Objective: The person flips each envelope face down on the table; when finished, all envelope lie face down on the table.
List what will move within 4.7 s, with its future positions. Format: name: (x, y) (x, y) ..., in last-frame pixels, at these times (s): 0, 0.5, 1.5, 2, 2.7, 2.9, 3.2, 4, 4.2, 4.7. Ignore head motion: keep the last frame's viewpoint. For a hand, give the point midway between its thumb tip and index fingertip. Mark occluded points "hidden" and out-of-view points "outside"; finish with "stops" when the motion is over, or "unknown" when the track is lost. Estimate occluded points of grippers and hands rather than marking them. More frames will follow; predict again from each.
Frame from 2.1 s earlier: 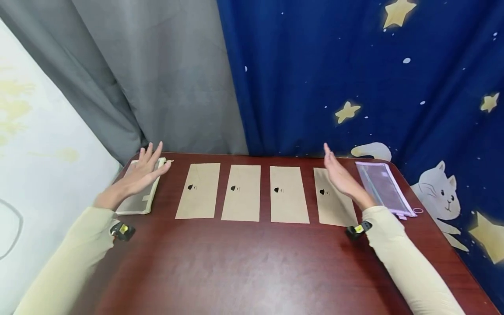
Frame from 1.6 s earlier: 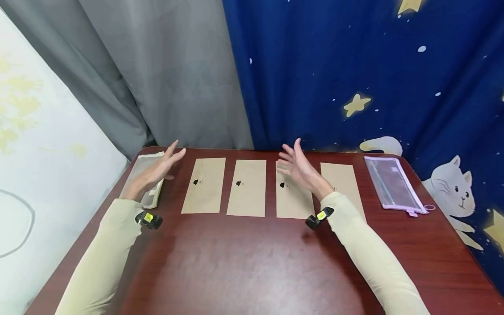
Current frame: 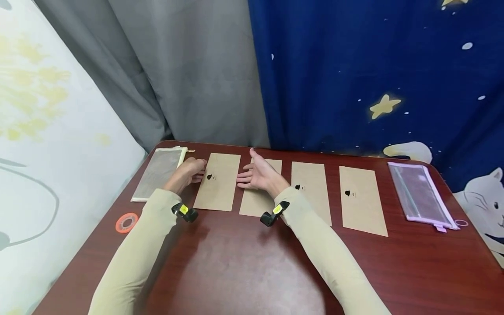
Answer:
brown paper envelope: (218, 181) (220, 176) (219, 174) (208, 174) (211, 169) (211, 168) (210, 168) (217, 167) stops
left hand: (199, 164) (201, 166) (199, 158) (191, 154) (200, 150) (202, 150) (203, 150) (204, 167) (202, 169) (196, 166)
right hand: (242, 159) (235, 170) (232, 173) (212, 165) (199, 175) (205, 176) (207, 176) (217, 170) (215, 166) (220, 163)

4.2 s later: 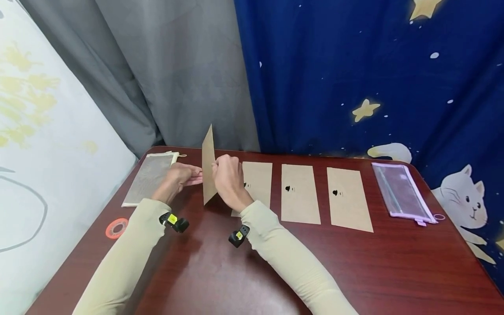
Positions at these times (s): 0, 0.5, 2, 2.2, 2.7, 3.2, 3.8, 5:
brown paper envelope: (209, 167) (208, 166) (208, 178) (208, 180) (208, 184) stops
left hand: (195, 172) (189, 169) (188, 173) (188, 175) (188, 179) (187, 181) (188, 183) (221, 172)
right hand: (208, 167) (212, 165) (222, 182) (223, 182) (224, 183) (225, 184) (222, 184) (253, 175)

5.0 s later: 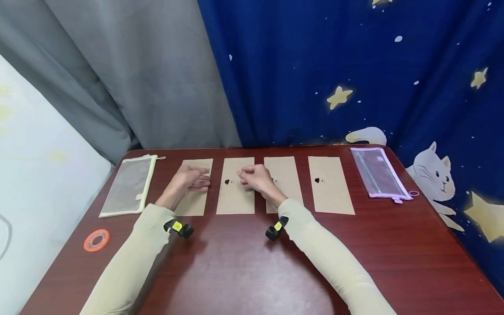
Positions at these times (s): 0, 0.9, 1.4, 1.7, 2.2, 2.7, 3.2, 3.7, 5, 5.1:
brown paper envelope: (237, 186) (237, 186) (237, 186) (236, 183) (235, 180) (234, 177) (233, 175) (232, 173) (234, 168) (232, 167)
left hand: (202, 171) (215, 172) (215, 174) (215, 176) (214, 172) (213, 166) (213, 163) (214, 158) (220, 151) (220, 150)
right hand: (235, 171) (251, 174) (249, 175) (248, 179) (247, 175) (247, 175) (244, 175) (241, 176) (241, 170) (238, 167)

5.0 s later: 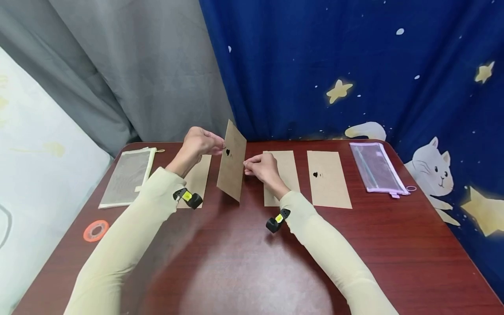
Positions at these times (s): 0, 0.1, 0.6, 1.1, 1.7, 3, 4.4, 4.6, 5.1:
left hand: (219, 144) (219, 144) (220, 142) (225, 140) (225, 138) (223, 163) (216, 160) (215, 159) (213, 156)
right hand: (240, 164) (237, 161) (216, 159) (224, 157) (227, 156) (230, 158) (236, 149) (239, 149) (245, 155)

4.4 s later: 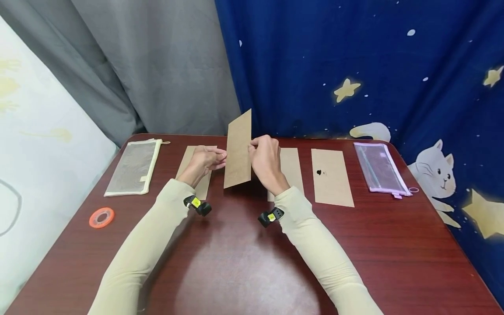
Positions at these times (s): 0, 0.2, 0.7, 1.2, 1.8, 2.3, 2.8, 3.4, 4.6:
brown paper envelope: (239, 150) (239, 149) (241, 151) (242, 156) (241, 162) (240, 169) (240, 172) stops
left hand: (222, 154) (221, 153) (219, 150) (221, 153) (221, 159) (220, 165) stops
right hand: (243, 143) (246, 144) (252, 150) (255, 155) (253, 162) (254, 169) (258, 171) (256, 170) (255, 168)

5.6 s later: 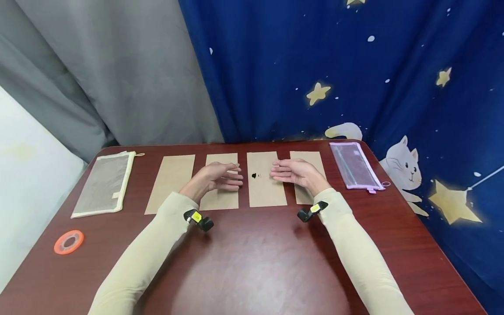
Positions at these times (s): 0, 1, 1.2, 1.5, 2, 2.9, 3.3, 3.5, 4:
brown paper envelope: (265, 179) (265, 179) (265, 179) (265, 178) (265, 176) (265, 172) (265, 169) stops
left hand: (235, 168) (241, 165) (241, 165) (241, 165) (241, 166) (242, 165) (243, 164) (243, 164) (243, 160)

